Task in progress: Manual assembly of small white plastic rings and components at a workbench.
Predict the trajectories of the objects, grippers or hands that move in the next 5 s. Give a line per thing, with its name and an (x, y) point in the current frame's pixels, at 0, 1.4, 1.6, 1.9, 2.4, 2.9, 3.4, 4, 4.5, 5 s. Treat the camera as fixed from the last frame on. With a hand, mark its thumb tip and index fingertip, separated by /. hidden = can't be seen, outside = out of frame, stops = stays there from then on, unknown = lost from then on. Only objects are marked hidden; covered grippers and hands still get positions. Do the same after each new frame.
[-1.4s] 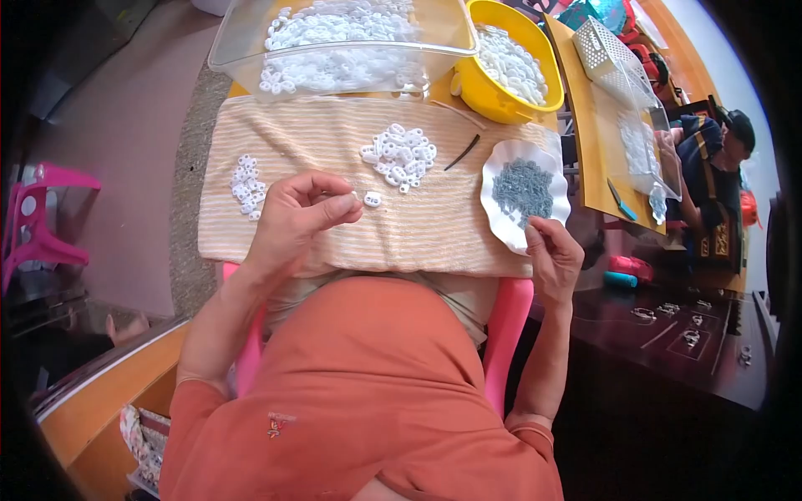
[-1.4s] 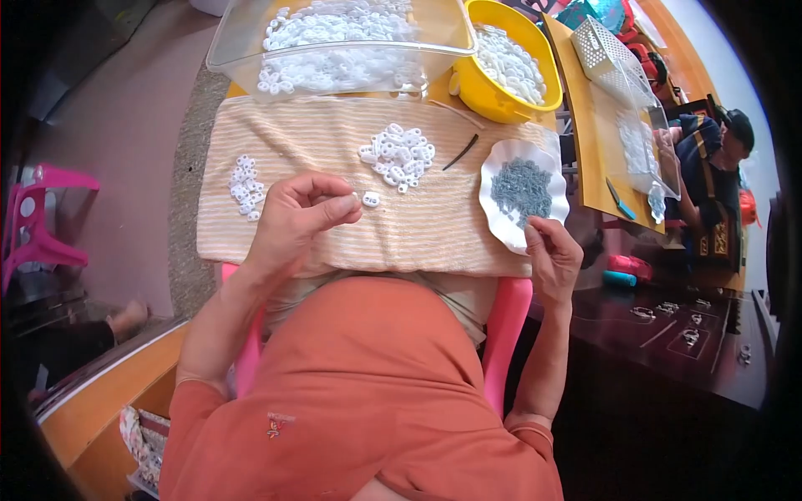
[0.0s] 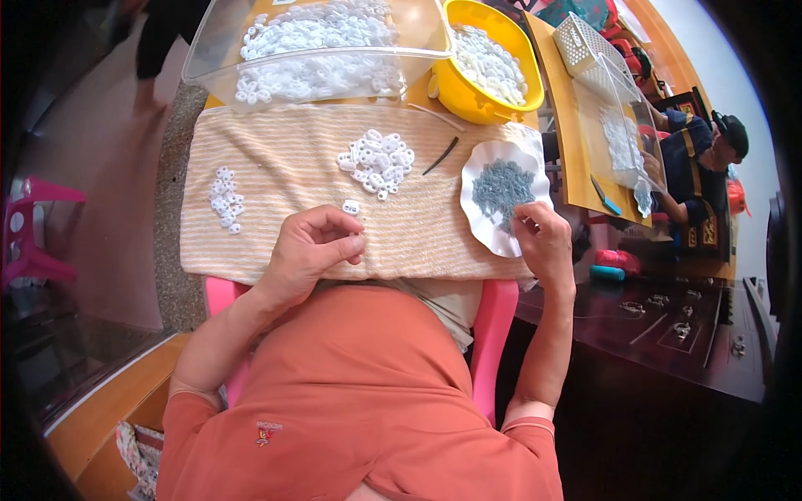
right hand: (519, 223)/(518, 213) (517, 218)/(517, 214) (518, 217)/(517, 212) (516, 219)/(515, 214) (515, 221)/(511, 219) (456, 248)/(453, 244) (446, 251)/(442, 245) (444, 248)/(442, 246) (503, 219)/(503, 212) (439, 256)/(438, 249)

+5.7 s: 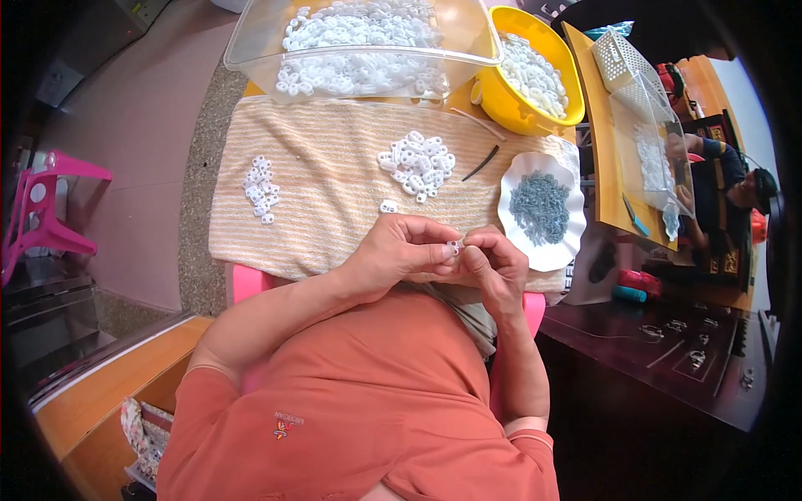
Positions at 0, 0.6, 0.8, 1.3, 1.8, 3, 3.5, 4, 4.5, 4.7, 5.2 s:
small white plastic insert: (454, 248) (453, 250) (454, 250) (454, 252) (451, 251) (454, 251) (441, 239) (365, 183) (372, 190) (373, 191) (382, 199)
white oval plastic housing: (388, 207) (388, 207) (388, 207) (388, 207) (388, 207) (388, 207) (388, 207) (388, 207) (387, 212) (388, 214) (406, 216)
left hand: (449, 248)/(457, 238) (447, 249)/(457, 239) (447, 248)/(457, 241) (449, 250)/(459, 242) (447, 250)/(457, 242) (449, 250)/(457, 241) (434, 239)/(441, 230) (356, 186)/(363, 175) (362, 194)/(370, 182) (362, 194)/(370, 182) (374, 204)/(380, 190)
right hand: (468, 251)/(467, 246) (465, 252)/(464, 246) (465, 252)/(464, 247) (464, 252)/(461, 248) (462, 254)/(460, 251) (463, 254)/(462, 247) (468, 249)/(467, 243) (423, 227)/(419, 211) (400, 220)/(403, 211) (407, 221)/(407, 217) (417, 225)/(421, 223)

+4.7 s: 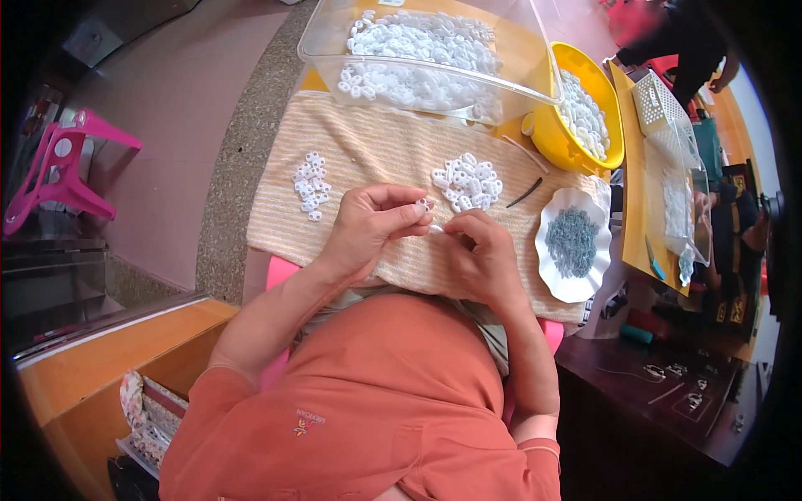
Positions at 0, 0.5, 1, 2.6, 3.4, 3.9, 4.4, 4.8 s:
small white plastic insert: (425, 205) (432, 214) (437, 221) (436, 225) hidden hidden (438, 225) (437, 225)
white oval plastic housing: (436, 229) (451, 233) (466, 242) (461, 248) (459, 250) (458, 252) (461, 250) (463, 248)
left hand: (415, 207)/(422, 195) (424, 218)/(430, 205) (430, 223)/(435, 212) (429, 227)/(436, 215) unknown
right hand: (452, 239)/(452, 235) (459, 243)/(463, 242) (470, 244)/(466, 234) (458, 258)/(459, 236) (456, 261)/(456, 238) (453, 263)/(455, 243) (454, 261)/(457, 242) (459, 257)/(461, 238)

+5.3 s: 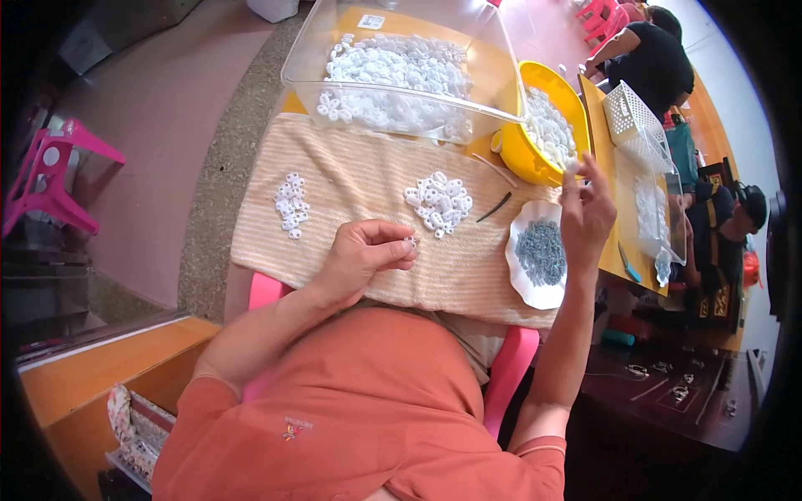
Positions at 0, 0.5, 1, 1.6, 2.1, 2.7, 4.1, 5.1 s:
right hand: (563, 179)/(576, 159) (459, 238)/(458, 226) (451, 233)/(455, 227) (452, 234)/(456, 231) (456, 231)/(458, 227) (457, 243)/(455, 238) (457, 242)/(458, 230) (443, 228)/(447, 217)

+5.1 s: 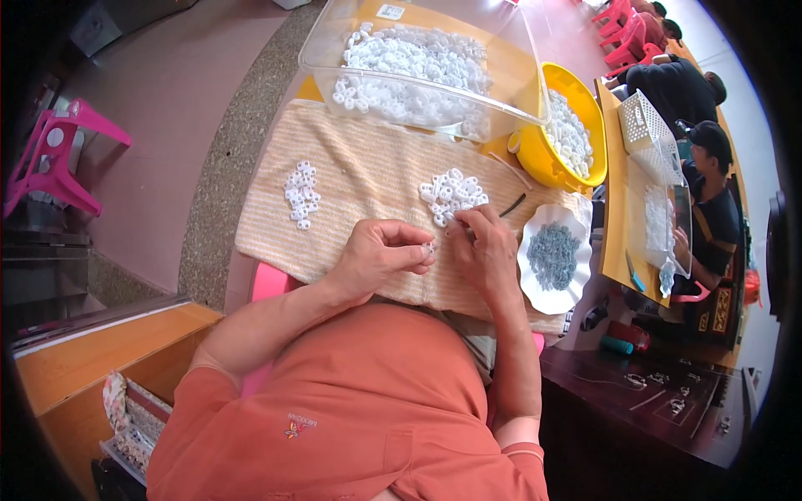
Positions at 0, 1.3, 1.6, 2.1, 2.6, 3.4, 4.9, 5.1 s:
white oval plastic housing: hidden (462, 251) (461, 251) (458, 258) (460, 257) (450, 253) (446, 259) (446, 261)
right hand: (456, 226)/(461, 216) (480, 268)/(473, 254) (475, 258)/(475, 250) (465, 265)/(466, 256) (469, 271)/(461, 251) (448, 266)/(449, 242) (445, 271)/(445, 246) (445, 273)/(445, 247)

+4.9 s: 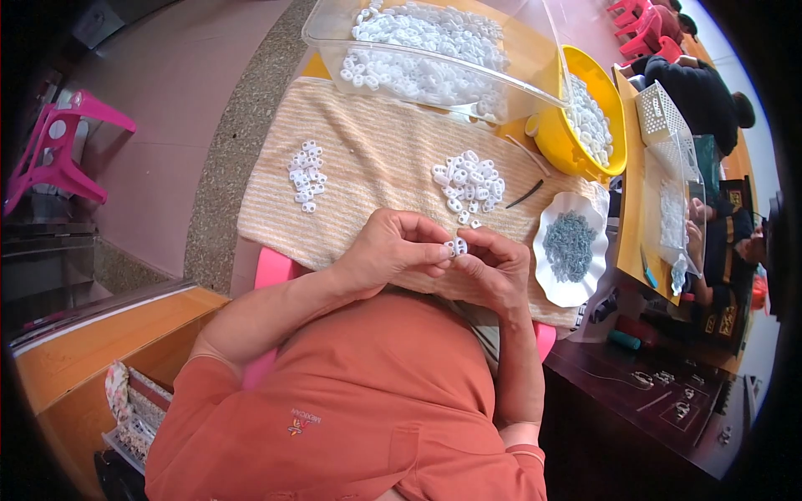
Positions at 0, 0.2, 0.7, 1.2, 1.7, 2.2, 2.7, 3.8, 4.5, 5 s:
white oval plastic housing: (460, 247) (459, 249) (462, 255) (462, 261) (460, 268) (456, 268) (558, 200) hidden hidden hidden
left hand: (445, 248)/(449, 243) (446, 249)/(450, 243) (448, 254)/(451, 250) (454, 262)/(450, 261) (448, 267)/(442, 261) (450, 269)/(440, 263) (449, 255)/(444, 257) stops
right hand: (458, 259)/(459, 232) (458, 261)/(459, 234) (460, 269)/(461, 239) (453, 272)/(459, 252) (450, 279)/(457, 255) (445, 283)/(450, 259) (547, 201)/(550, 196) (502, 205)/(499, 189) (497, 218)/(493, 206) (494, 212)/(493, 208)

